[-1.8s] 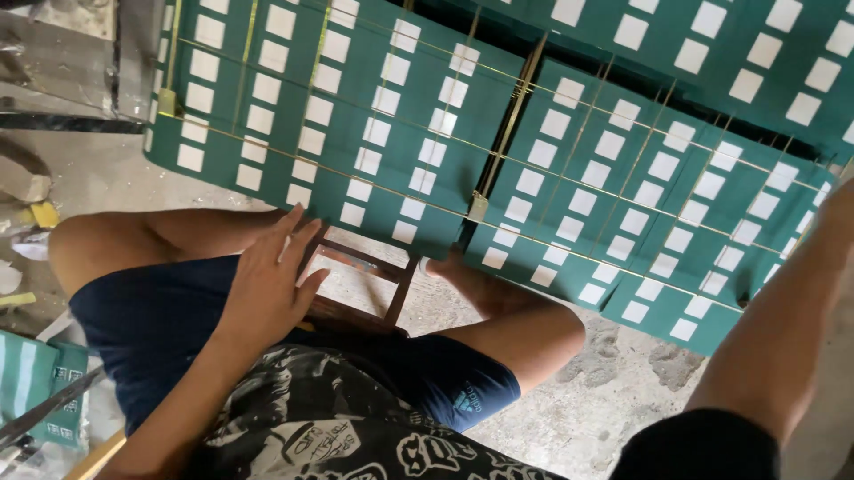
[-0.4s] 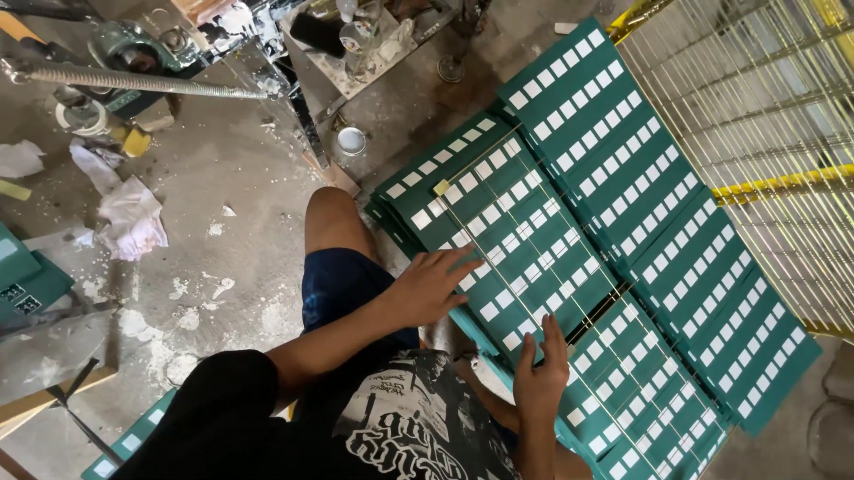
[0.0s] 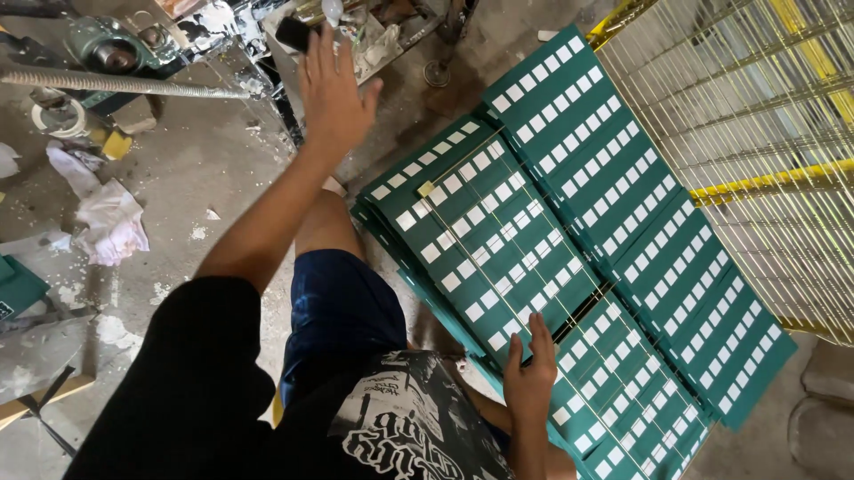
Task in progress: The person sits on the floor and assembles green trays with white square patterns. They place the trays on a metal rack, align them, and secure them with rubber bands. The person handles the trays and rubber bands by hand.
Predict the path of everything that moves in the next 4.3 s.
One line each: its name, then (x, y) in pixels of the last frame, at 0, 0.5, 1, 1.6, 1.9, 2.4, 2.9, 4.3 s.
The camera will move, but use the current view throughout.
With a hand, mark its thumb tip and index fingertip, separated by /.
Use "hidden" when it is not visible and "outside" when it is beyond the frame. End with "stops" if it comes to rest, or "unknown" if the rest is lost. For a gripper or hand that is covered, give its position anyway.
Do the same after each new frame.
green sheet with white squares: hidden hidden hidden (533, 205) (505, 207) (507, 194) (501, 199) (503, 175)
right hand: (516, 336)/(533, 315) (514, 333)/(534, 314) (514, 304)/(539, 283) (522, 261)/(529, 246) (511, 270)/(514, 269) (514, 239)/(514, 244) (514, 239)/(515, 244) (524, 252)/(519, 253)

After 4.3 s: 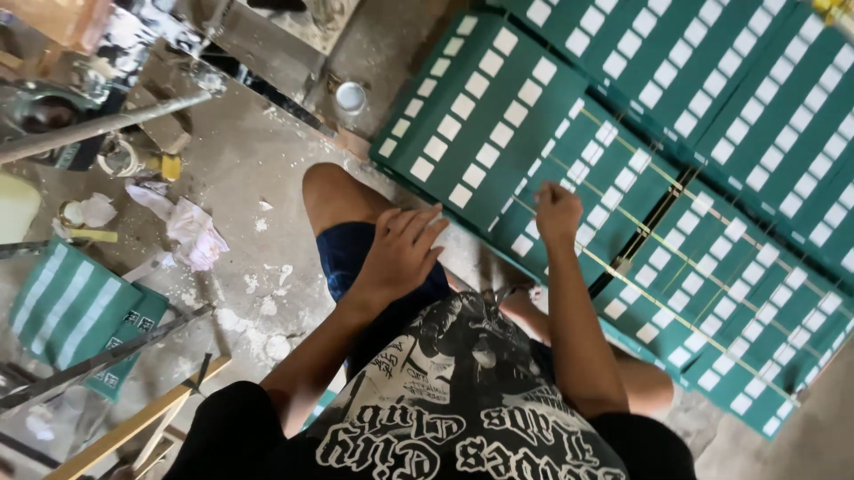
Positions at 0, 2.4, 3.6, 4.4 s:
left hand: (440, 248)/(445, 221) (326, 60)/(327, 53) (430, 175)/(428, 171) (433, 171)/(435, 170)
right hand: (541, 188)/(537, 189) (518, 229)/(517, 221) (617, 243)/(638, 225) (611, 257)/(628, 254)

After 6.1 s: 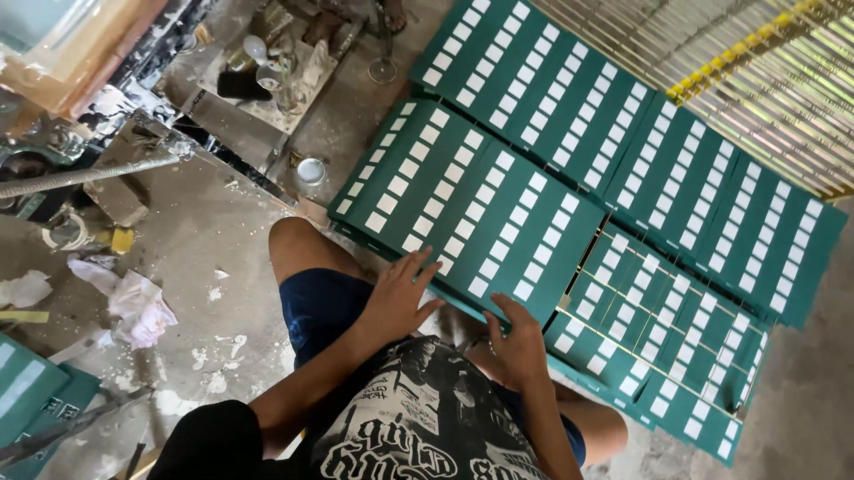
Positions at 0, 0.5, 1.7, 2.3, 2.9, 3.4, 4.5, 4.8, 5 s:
green sheet with white squares: hidden hidden hidden (383, 149) (666, 346) (640, 348) (637, 319) stops
right hand: (488, 314)/(493, 298) (479, 310)/(486, 288) (478, 298)/(486, 277) (514, 226)/(500, 210) (713, 398)/(728, 393) (692, 385)/(703, 382) (542, 328)/(544, 321) (476, 325)/(489, 291) (476, 333)/(488, 293)

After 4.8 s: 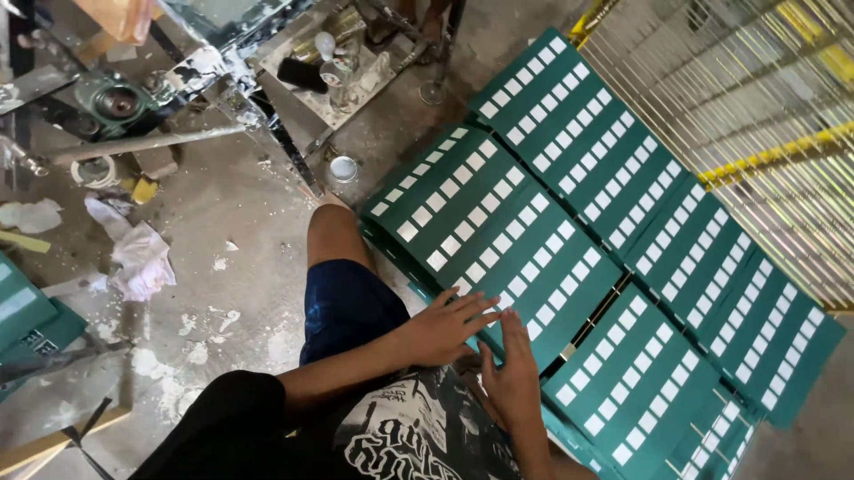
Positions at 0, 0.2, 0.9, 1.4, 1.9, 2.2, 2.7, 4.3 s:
left hand: (471, 353)/(500, 315) (457, 351)/(481, 311) (435, 346)/(455, 308) (449, 349)/(474, 317) (449, 357)/(475, 327) (455, 352)/(480, 323) (456, 352)/(483, 323) (449, 344)/(475, 312)
right hand: (484, 344)/(504, 313) (481, 352)/(501, 317) (496, 361)/(498, 355) (509, 372)/(510, 366) (510, 366)/(512, 361) (512, 370)/(515, 363) (513, 371)/(515, 366) (501, 359)/(502, 351)

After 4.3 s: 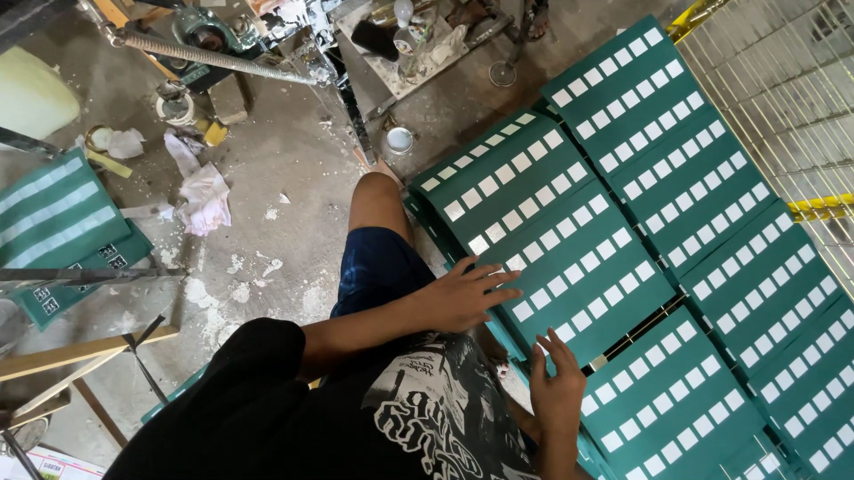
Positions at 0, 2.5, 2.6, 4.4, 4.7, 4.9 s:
green sheet with white squares: hidden (677, 464) outside outside stops
left hand: (484, 320)/(518, 294) (516, 310)/(543, 288) (518, 302)/(539, 283) (548, 323)/(574, 310) (545, 319)/(570, 299) (545, 309)/(565, 286)
right hand: (535, 346)/(537, 337) outside/(799, 479) outside outside unknown

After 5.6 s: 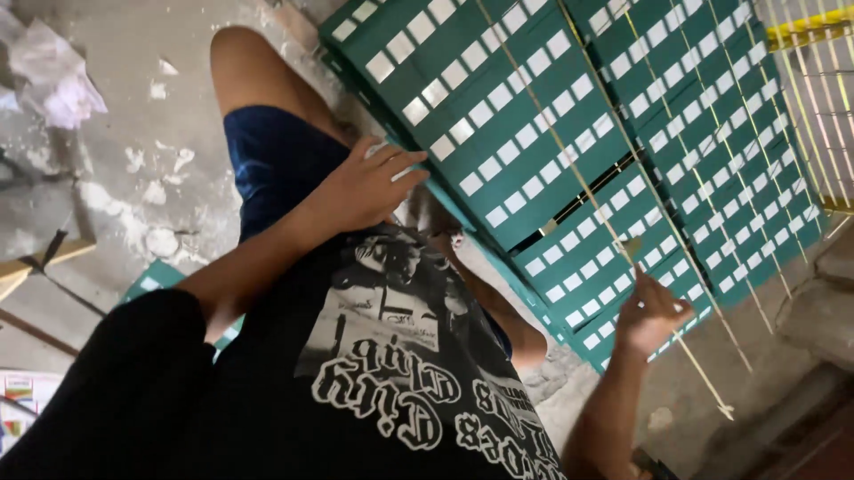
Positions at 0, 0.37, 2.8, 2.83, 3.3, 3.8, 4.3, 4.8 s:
yellow wire rack shelf: (681, 153) (631, 143) (646, 130) stops
left hand: (399, 199)/(420, 174) (395, 205)/(420, 185) (351, 165)/(343, 127) (352, 165)/(346, 127) (367, 180)/(371, 143) (371, 185)/(378, 146) (373, 188)/(385, 153) (387, 214)/(404, 180)
right hand: (650, 282)/(641, 270) (578, 248)/(566, 235) outside outside (657, 64)/(661, 53) (645, 31)/(647, 18) (525, 119)/(523, 113) (465, 198)/(466, 193)

